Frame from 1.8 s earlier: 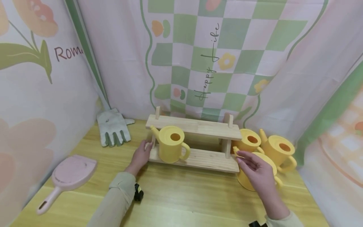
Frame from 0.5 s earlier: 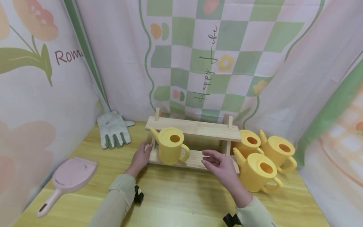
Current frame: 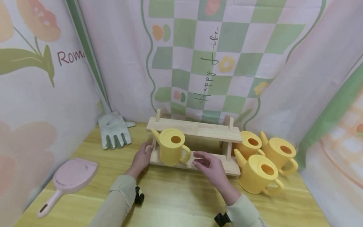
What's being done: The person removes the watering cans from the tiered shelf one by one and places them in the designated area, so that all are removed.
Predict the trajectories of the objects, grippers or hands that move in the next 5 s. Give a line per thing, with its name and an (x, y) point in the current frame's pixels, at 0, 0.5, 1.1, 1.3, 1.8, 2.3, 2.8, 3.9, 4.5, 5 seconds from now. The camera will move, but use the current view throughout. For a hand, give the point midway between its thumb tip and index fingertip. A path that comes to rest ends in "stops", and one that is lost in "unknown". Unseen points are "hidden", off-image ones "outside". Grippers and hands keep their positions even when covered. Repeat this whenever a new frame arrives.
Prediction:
yellow watering can: (171, 148) (171, 148) (171, 147) (171, 148) (176, 149) (179, 151) (187, 151) (214, 155) (232, 155) (248, 155)
right hand: (201, 158) (195, 157) (194, 156) (194, 156) (199, 157) (205, 159) (214, 161) (244, 169) (263, 172) (279, 173)

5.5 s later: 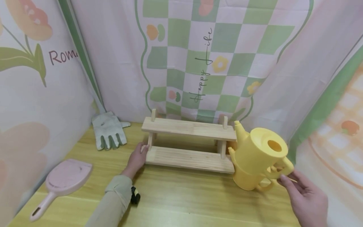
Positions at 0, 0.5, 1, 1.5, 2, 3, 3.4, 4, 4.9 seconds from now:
yellow watering can: (261, 152) (277, 153) (290, 154) (298, 156) (306, 159) (308, 172) (303, 177) (293, 182) (285, 183)
right hand: (291, 172) (307, 175) (320, 177) (329, 179) (337, 181) (338, 194) (334, 197) (323, 200) (308, 201)

